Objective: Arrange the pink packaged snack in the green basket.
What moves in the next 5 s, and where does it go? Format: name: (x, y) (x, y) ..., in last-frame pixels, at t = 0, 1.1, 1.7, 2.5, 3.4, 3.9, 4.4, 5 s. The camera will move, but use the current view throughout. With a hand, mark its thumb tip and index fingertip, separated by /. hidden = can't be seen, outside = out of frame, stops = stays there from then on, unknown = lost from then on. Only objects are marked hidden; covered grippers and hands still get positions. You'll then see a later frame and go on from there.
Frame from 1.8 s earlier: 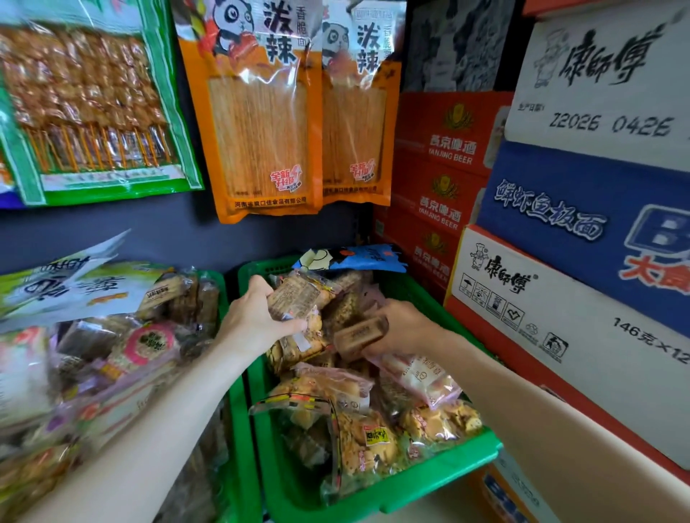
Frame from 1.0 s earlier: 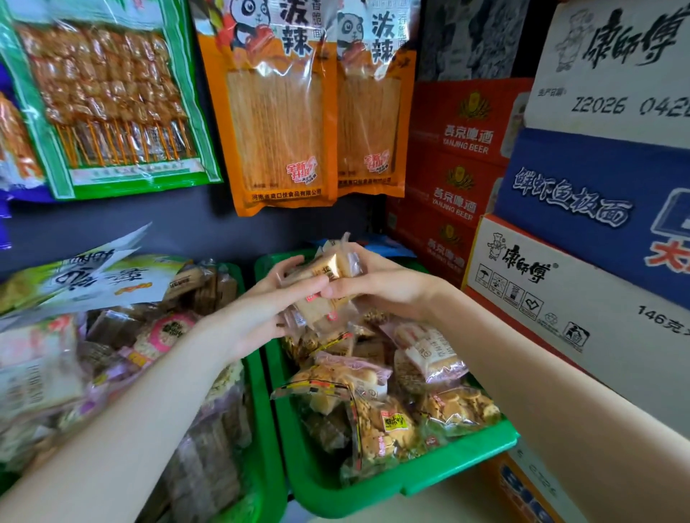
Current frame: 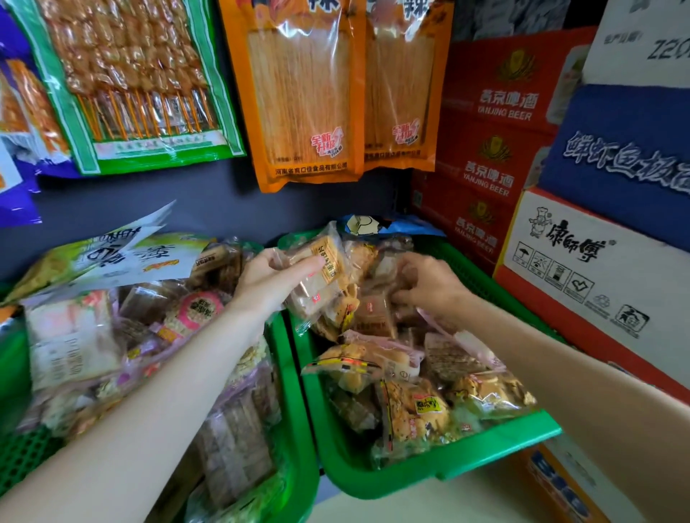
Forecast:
brown wafer packet: (309, 294) outside hidden hidden hidden hidden hidden hidden
brown wafer packet: (325, 260) outside hidden hidden hidden hidden hidden hidden
brown wafer packet: (375, 313) outside hidden hidden hidden hidden hidden hidden
round pink-label rice cake: hidden hidden hidden outside outside outside outside (213, 379)
left hand: (323, 256)/(302, 259) outside outside outside unknown
right hand: (393, 295)/(395, 272) outside outside outside outside outside outside (135, 339)/(125, 319)

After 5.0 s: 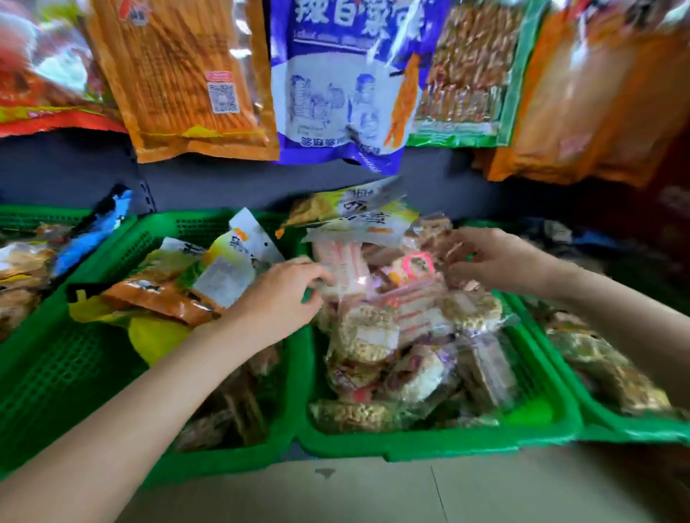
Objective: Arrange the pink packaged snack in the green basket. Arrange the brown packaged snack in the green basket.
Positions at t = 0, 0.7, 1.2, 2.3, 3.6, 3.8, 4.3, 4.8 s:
yellow cracker packet: hidden hidden hidden hidden hidden (566, 274) (557, 290) (501, 278)
left hand: (319, 289)/(334, 283) (539, 328)/(543, 315) (539, 340)/(541, 313) (534, 293)/(525, 270) (436, 266)/(447, 263) (492, 299)/(508, 288) (586, 282)/(569, 242) (524, 274)/(506, 236)
right hand: (446, 273)/(436, 257) (599, 303)/(595, 297) (572, 370)/(561, 333) (594, 348)/(579, 339) (524, 267)/(507, 247) (556, 318)/(548, 303) (611, 270)/(606, 248) (570, 287)/(563, 275)

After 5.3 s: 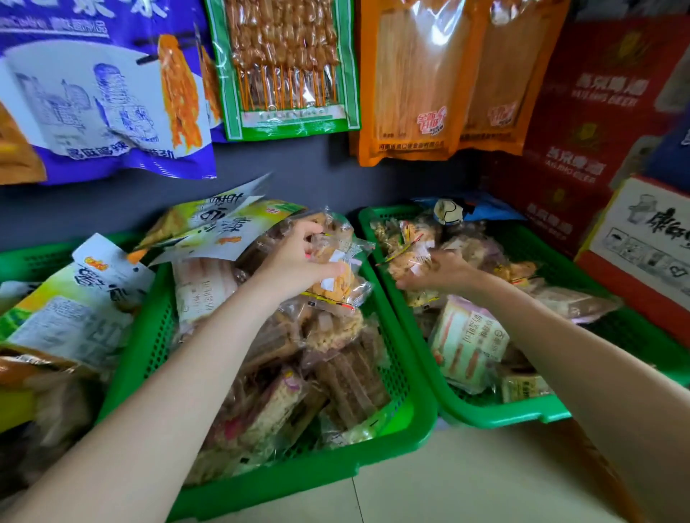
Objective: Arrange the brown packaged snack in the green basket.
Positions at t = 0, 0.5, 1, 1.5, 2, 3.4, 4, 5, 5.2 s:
yellow cracker packet: (336, 283) (279, 253) outside outside outside hidden hidden hidden hidden
yellow cracker packet: (413, 262) (376, 188) outside outside hidden hidden hidden hidden hidden
yellow cracker packet: hidden hidden hidden hidden hidden (362, 215) (354, 228) (277, 200) (161, 232)
yellow cracker packet: hidden hidden hidden hidden hidden (411, 278) (411, 278) (391, 224) (227, 230)
left hand: (349, 262)/(328, 225) (293, 239)/(277, 204) outside outside outside (378, 237)/(361, 222) (367, 240)/(345, 236) (300, 222)/(281, 209) (186, 249)/(162, 248)
right hand: (391, 282)/(423, 252) (366, 212)/(373, 201) outside outside outside (416, 227)/(413, 209) (432, 277)/(393, 244) (383, 196)/(389, 185) (226, 193)/(228, 184)

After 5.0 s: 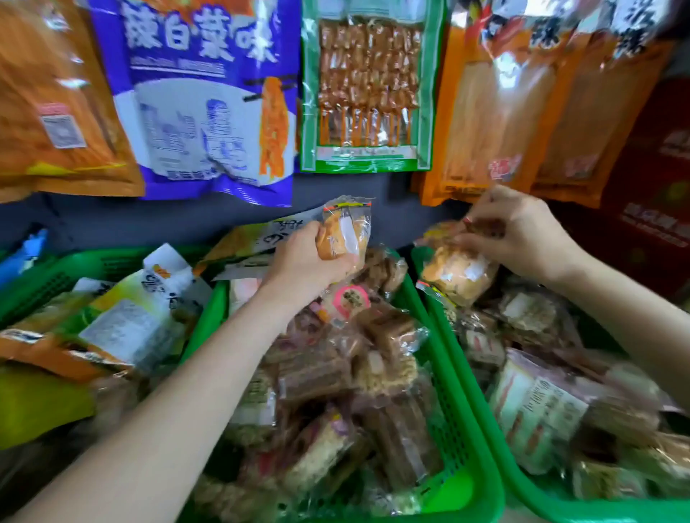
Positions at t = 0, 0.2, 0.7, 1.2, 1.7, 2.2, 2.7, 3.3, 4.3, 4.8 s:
yellow cracker packet: (343, 234) (233, 255) outside hidden hidden hidden hidden hidden hidden hidden
yellow cracker packet: (458, 272) (297, 263) outside outside outside outside stops
left hand: (365, 259)/(344, 243) (254, 274)/(231, 269) outside outside outside outside outside outside outside outside
right hand: (451, 240)/(457, 230) (301, 225)/(305, 216) outside outside outside outside outside outside outside outside

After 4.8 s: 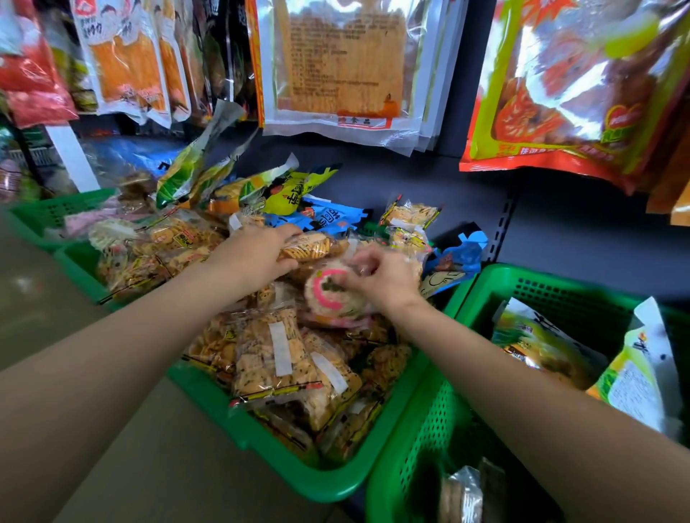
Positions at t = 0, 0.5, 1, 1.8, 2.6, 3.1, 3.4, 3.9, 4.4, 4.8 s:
round pink-label rice cake: (332, 291) (314, 272) (306, 267) (421, 245) outside outside outside hidden hidden hidden
brown wafer packet: hidden hidden hidden hidden hidden outside outside outside (482, 489) (482, 489)
left hand: (300, 258)/(303, 221) (306, 274)/(315, 241) (295, 266)/(293, 229) (410, 252)/(376, 255) outside outside outside unknown
right hand: (332, 274)/(348, 261) (350, 274)/(342, 244) (310, 349)/(330, 327) (509, 279)/(523, 259) unknown

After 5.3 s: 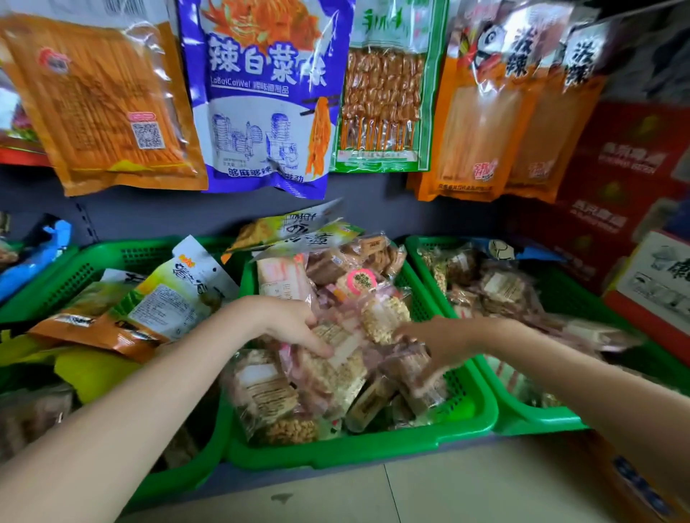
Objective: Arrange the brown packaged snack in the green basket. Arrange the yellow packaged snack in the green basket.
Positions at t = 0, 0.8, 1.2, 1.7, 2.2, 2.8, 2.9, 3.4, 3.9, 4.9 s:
brown wafer packet: hidden (350, 319) (349, 322) (351, 329) (288, 317) (86, 425) stops
brown wafer packet: hidden hidden (409, 379) (402, 388) (381, 280) (183, 352) (183, 352) (183, 352) (183, 352) hidden
brown wafer packet: hidden hidden hidden hidden hidden hidden hidden hidden (361, 418) (41, 367)
brown wafer packet: hidden hidden hidden hidden hidden hidden hidden hidden (410, 378) (150, 345)
left hand: (339, 352)/(312, 337) (351, 332)/(334, 306) (351, 328)/(333, 313) (354, 331)/(341, 321) (292, 312)/(283, 317) (78, 330)/(87, 334) (146, 311)/(152, 313) (379, 409)/(389, 407) (397, 409)/(369, 378) (65, 332)/(65, 333)
right hand: (410, 389)/(392, 335) (445, 405)/(399, 366) (436, 394)/(396, 350) (428, 365)/(398, 357) (366, 286)/(365, 271) (189, 320)/(179, 303) (253, 314)/(243, 310) (427, 414)/(395, 376) (422, 381)/(396, 357) (151, 329)/(157, 317)

